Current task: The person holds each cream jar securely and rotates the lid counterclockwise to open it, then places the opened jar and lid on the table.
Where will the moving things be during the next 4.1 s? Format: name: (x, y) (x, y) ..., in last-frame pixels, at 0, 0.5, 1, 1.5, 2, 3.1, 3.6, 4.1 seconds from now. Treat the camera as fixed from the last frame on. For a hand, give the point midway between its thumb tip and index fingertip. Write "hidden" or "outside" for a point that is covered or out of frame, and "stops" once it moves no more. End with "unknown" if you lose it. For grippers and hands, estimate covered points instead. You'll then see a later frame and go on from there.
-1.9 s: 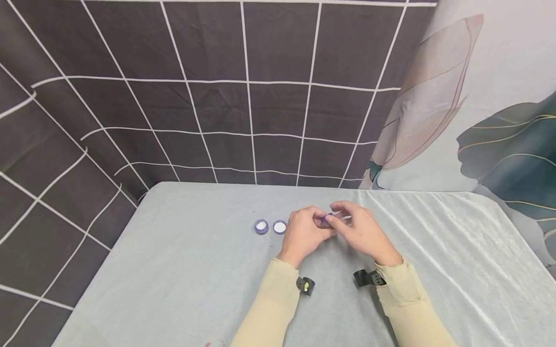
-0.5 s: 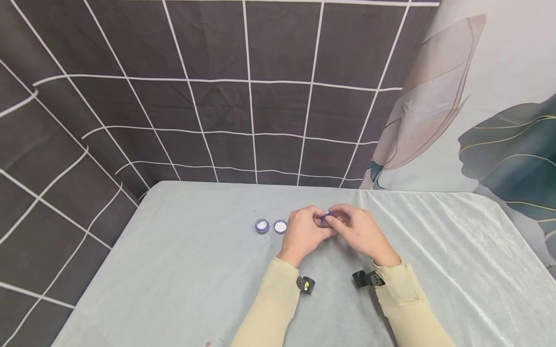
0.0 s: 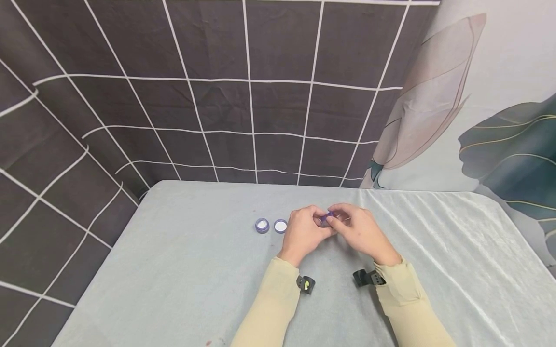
purple jar lid: (328, 218) (328, 217) (330, 217) (332, 217) (331, 218) (341, 211) (344, 211) (346, 213)
right hand: (332, 215) (333, 216) (334, 216) (335, 217) (335, 217) (345, 209) stops

